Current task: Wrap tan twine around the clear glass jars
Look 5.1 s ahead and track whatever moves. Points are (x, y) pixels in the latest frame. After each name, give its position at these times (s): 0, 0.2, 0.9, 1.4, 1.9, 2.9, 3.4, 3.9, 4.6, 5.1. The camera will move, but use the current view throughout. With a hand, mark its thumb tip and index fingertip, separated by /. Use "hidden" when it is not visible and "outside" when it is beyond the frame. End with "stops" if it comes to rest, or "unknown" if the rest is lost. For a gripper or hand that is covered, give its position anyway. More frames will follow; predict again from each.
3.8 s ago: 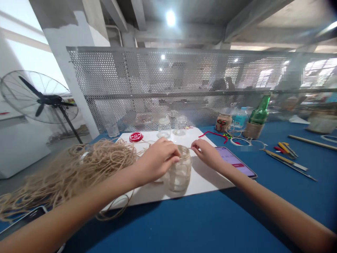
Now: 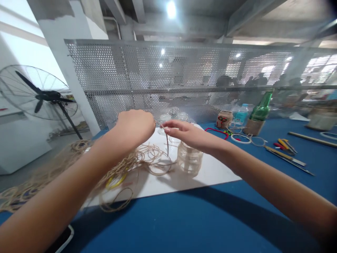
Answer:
strand of tan twine: (163, 130) (158, 127) (187, 140) (198, 146) (195, 149) (194, 149) stops
left hand: (146, 131)/(145, 135) (141, 132)/(139, 138) (187, 140)/(187, 137) (193, 148)/(195, 148) (194, 151)/(192, 151) (192, 149)/(191, 151) (192, 149)/(192, 151) (190, 149)/(190, 152) (192, 151)/(191, 153) (190, 150)/(192, 148)
right hand: (165, 131)/(163, 131) (168, 130)/(167, 139) (189, 142)/(187, 141) (205, 147)/(203, 150) (201, 150)/(203, 152) (197, 150)/(196, 151) (199, 148)/(196, 152) (200, 150)/(198, 153) (200, 151)/(197, 152) (198, 152)/(197, 152)

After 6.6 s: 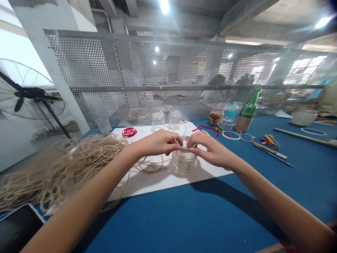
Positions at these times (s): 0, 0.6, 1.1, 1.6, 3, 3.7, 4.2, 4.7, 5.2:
left hand: (180, 148)/(182, 149) (184, 149)/(183, 151) (183, 148)/(187, 145) (181, 146)/(183, 147) (181, 149)/(184, 153) (183, 149)/(187, 152) (178, 146)/(183, 145) (183, 148)/(185, 151) (186, 150)/(192, 143)

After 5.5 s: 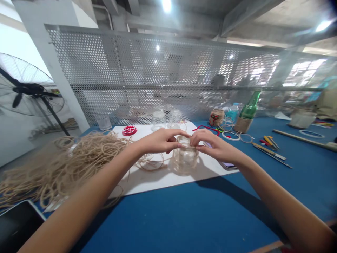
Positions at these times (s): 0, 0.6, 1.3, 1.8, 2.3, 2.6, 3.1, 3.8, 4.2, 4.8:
left hand: (183, 146)/(189, 138) (179, 144)/(182, 146) (185, 149)/(192, 148) (185, 149)/(187, 152) (190, 150)/(188, 152) (189, 149)/(191, 145) (180, 147)/(189, 136) (182, 145)/(186, 147) (187, 147)/(190, 148) (191, 147)/(188, 153)

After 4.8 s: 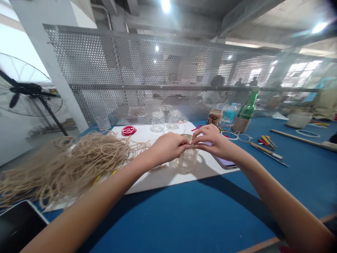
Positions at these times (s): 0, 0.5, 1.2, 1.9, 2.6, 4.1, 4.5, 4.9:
strand of tan twine: (191, 145) (190, 147) (187, 146) (189, 147) (186, 149) (185, 150) (182, 150) (182, 150)
left hand: (190, 147)/(187, 152) (189, 148)/(183, 154) (182, 146)/(187, 145) (185, 148)/(184, 151) (185, 151)/(184, 152) (181, 151)/(182, 154) (181, 151)/(180, 153) (178, 151)/(183, 144)
right hand: (195, 147)/(192, 147) (192, 148)/(193, 150) (192, 149)/(193, 150) (195, 149)/(191, 145) (191, 148)/(189, 151) (192, 148)/(187, 146) (186, 152)/(185, 152) (188, 151)/(187, 152)

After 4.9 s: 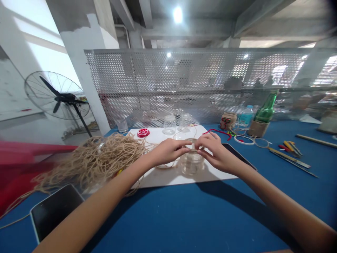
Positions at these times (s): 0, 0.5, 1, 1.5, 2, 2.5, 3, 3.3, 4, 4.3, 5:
clear glass jar with tape strips: (192, 160) (191, 159) (191, 158) (188, 161) (181, 166) stops
strand of tan twine: (193, 150) (192, 150) (193, 150) (188, 149) (184, 156) stops
left hand: (189, 151)/(194, 145) (186, 151)/(190, 148) (184, 151)/(188, 148) (184, 151)/(187, 147) (182, 158)/(181, 156) (182, 157)/(179, 158) (180, 157)/(185, 152) (182, 158)/(184, 156) (181, 158)/(179, 158) (180, 158)/(184, 150) (177, 156)/(179, 156)
right hand: (199, 151)/(198, 153) (200, 151)/(198, 152) (199, 152)/(199, 151) (192, 149)/(189, 151) (189, 157)/(188, 158) (187, 156)/(188, 159) (186, 158)/(187, 160) (186, 160)/(188, 161) (186, 158)/(189, 162) (186, 159)/(188, 161) (189, 159)/(190, 161)

